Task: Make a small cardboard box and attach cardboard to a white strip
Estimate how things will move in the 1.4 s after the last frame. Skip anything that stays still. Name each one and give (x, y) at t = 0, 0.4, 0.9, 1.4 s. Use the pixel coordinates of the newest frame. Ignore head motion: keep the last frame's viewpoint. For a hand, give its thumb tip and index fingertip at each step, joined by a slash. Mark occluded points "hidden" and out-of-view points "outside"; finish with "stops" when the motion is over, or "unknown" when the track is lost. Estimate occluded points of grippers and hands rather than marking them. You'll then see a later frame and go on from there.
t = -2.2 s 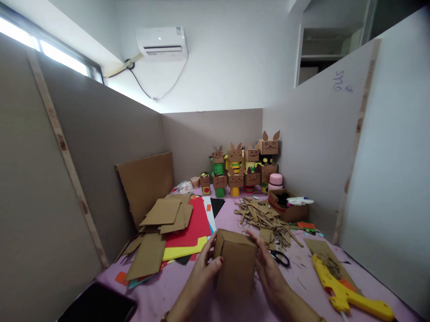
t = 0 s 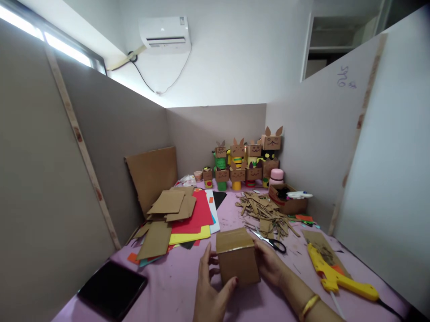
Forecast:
small cardboard box: (237, 256) (229, 263) (229, 251) (236, 239)
left hand: (232, 273)/(208, 246) (200, 257)/(197, 242) (224, 277)/(209, 229) (222, 252)/(215, 220)
right hand: (247, 248)/(237, 233) (247, 246)/(238, 230) (240, 281)/(240, 226) (255, 248)/(251, 217)

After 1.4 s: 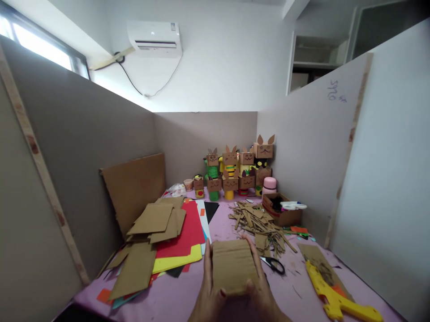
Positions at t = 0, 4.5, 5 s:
small cardboard box: (233, 267) (230, 200) (231, 201)
left hand: (218, 290)/(208, 243) (230, 198)/(229, 193) unknown

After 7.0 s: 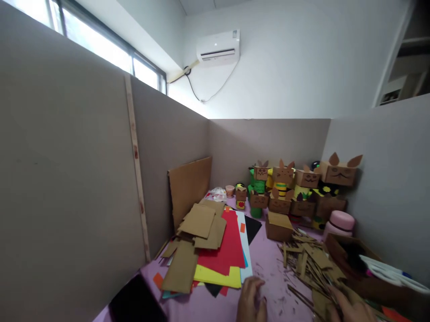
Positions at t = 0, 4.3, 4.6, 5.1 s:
stack of rectangular cardboard pieces: hidden (287, 316) (288, 320) outside
small rectangular cardboard piece: hidden (258, 279) (255, 277) (243, 267)
left hand: (258, 297)/(260, 283) (253, 301)/(249, 312) (250, 303)/(252, 310) (245, 286)/(233, 269)

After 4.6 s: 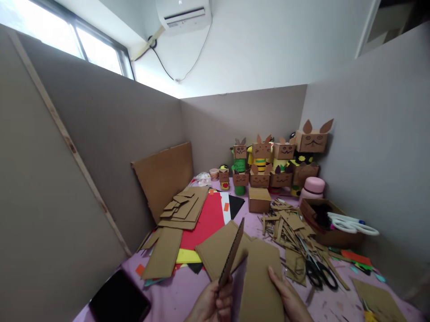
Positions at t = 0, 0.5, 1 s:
stack of rectangular cardboard pieces: (262, 282) (275, 285) (271, 283)
small rectangular cardboard piece: (232, 252) (219, 247) (219, 247)
left hand: (228, 276)/(227, 282) (218, 264)/(210, 250) (251, 290)/(256, 288)
right hand: (269, 267)/(260, 263) (272, 261)/(258, 275) (282, 260)/(260, 266)

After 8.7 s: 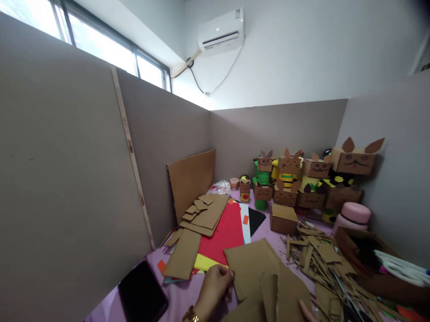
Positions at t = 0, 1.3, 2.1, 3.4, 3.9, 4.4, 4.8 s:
large cardboard piece: (253, 267) (219, 243) stops
left hand: (234, 269)/(234, 277) outside/(234, 307) outside (239, 318)/(246, 318) outside outside (240, 321)/outside

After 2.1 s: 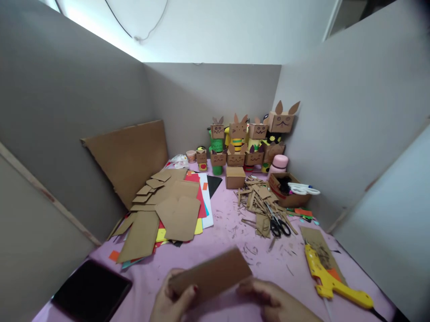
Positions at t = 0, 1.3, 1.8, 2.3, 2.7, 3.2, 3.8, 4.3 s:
stack of rectangular cardboard pieces: (210, 276) (227, 276) (225, 280) (225, 284) (224, 280) (223, 282) (221, 285) (220, 233)
left hand: (195, 282)/(189, 279) (199, 269)/(206, 265) (198, 273)/(204, 272) (201, 279)/(207, 279) (199, 271)/(205, 272) (196, 271)/(202, 266) (200, 281)/(194, 258) (210, 226)/(206, 220)
right hand: (256, 318)/(238, 303) (251, 261)/(240, 263) (253, 266)/(244, 271) (251, 268)/(243, 261) (241, 287)/(241, 256) (246, 264)/(244, 270) (246, 267)/(242, 269) (232, 238)/(232, 223)

